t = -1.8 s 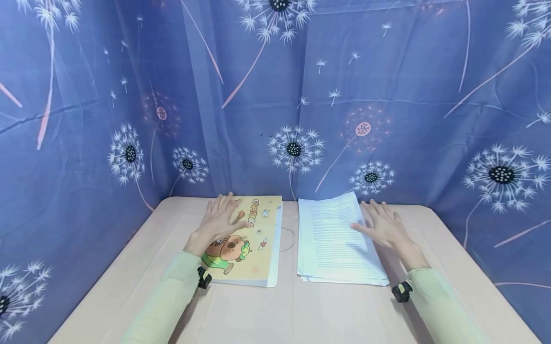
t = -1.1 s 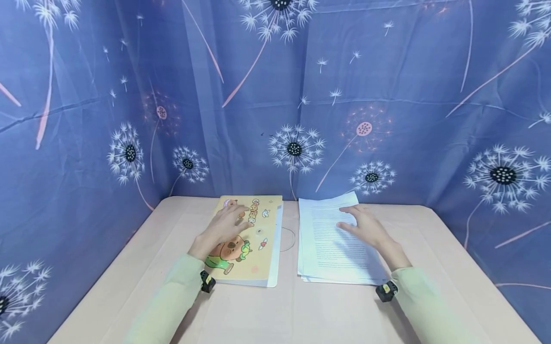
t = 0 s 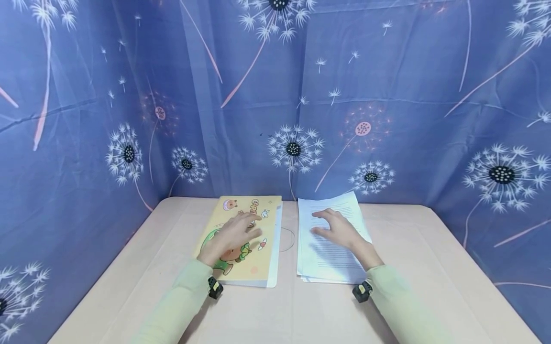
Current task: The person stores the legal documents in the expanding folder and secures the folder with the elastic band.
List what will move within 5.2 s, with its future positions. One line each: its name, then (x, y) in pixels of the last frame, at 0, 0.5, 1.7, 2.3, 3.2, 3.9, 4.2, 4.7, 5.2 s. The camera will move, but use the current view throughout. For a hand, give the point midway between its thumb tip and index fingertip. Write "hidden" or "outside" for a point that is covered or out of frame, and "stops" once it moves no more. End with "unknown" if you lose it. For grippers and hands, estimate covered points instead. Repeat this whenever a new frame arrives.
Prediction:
left hand: (264, 224) (267, 227) (274, 232) (277, 233) (280, 236) (280, 238) (281, 237) (280, 234) (274, 225)
right hand: (315, 222) (302, 225) (285, 234) (281, 238) (279, 243) stops

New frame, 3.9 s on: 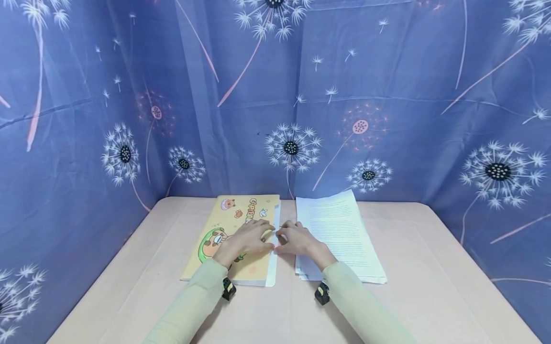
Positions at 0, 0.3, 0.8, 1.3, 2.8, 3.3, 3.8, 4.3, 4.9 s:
yellow cartoon expanding folder: (237, 239) (236, 239) (236, 238) (237, 237) (241, 236) (240, 235) (243, 235) (248, 235) (249, 235)
left hand: (278, 237) (279, 236) (278, 233) (272, 224) (244, 203) (236, 197) (238, 196) (241, 196) (243, 196)
right hand: (278, 242) (278, 243) (277, 243) (277, 243) (277, 244) (278, 243) (282, 245) (287, 246) (302, 232)

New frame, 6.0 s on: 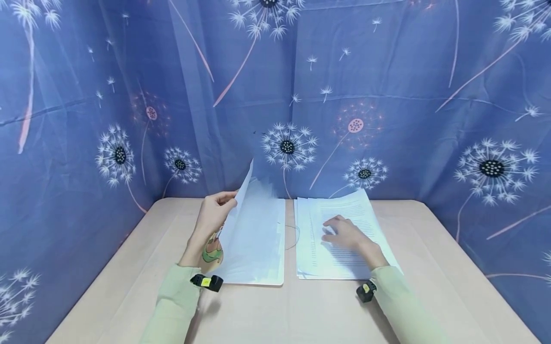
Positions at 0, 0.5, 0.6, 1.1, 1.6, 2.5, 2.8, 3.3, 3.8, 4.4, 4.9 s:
bunch of printed white documents: (349, 234) (349, 235) (349, 235) (349, 235) (349, 235) (349, 235) (350, 234) (350, 230) (350, 225) (348, 215) (340, 208)
right hand: (326, 231) (353, 218) (358, 217) (372, 215) (376, 220) (376, 226) (377, 222) (380, 217) (380, 212) (379, 201) (372, 195)

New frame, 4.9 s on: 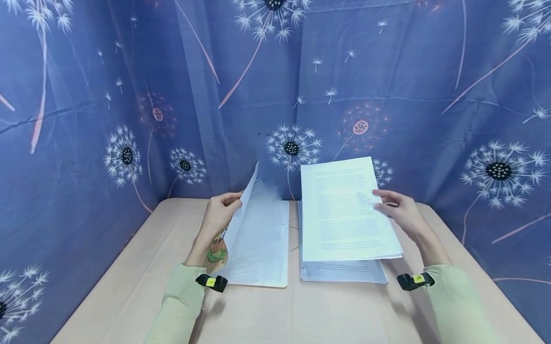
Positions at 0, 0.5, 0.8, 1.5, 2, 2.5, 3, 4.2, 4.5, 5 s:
yellow cartoon expanding folder: (251, 236) (251, 236) (251, 236) (250, 237) (248, 238) (245, 241) (245, 251) stops
bunch of printed white documents: (344, 209) (335, 201) (329, 196) (308, 192) (300, 193) (295, 199) (285, 206) (268, 211) (267, 213) (263, 214)
right hand: (377, 197) (368, 189) (363, 185) (343, 181) (334, 182) (329, 187) (318, 191) (294, 195) (292, 195) (286, 195)

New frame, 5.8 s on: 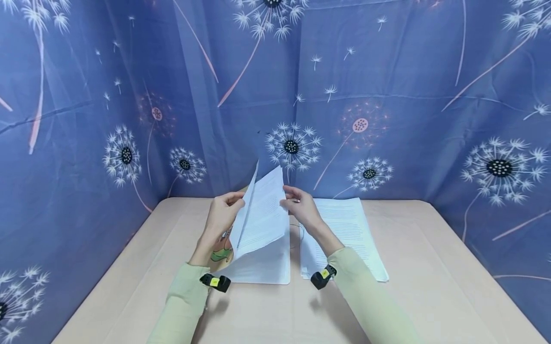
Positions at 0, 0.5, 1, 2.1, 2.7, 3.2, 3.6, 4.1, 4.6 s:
yellow cartoon expanding folder: (248, 248) (249, 246) (250, 246) (250, 244) (252, 243) (251, 241) stops
bunch of printed white documents: (262, 212) (260, 213) (258, 216) (253, 218) stops
right hand: (285, 193) (279, 196) (274, 202) (262, 205) (262, 205) (274, 198) (296, 198) (317, 199) (332, 204)

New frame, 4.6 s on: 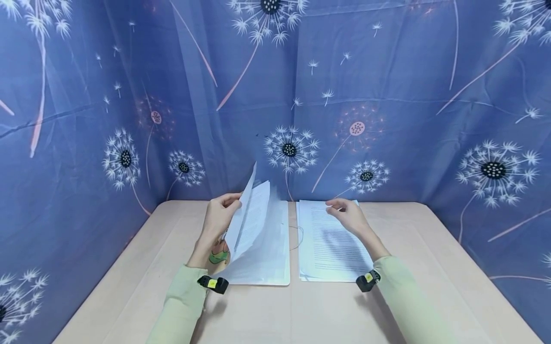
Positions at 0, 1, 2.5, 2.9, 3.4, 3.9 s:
bunch of printed white documents: (335, 240) (335, 240) (336, 239) (337, 237) (340, 231) (343, 221)
right hand: (329, 206) (353, 215) (362, 229) (365, 226) (368, 214) (371, 204)

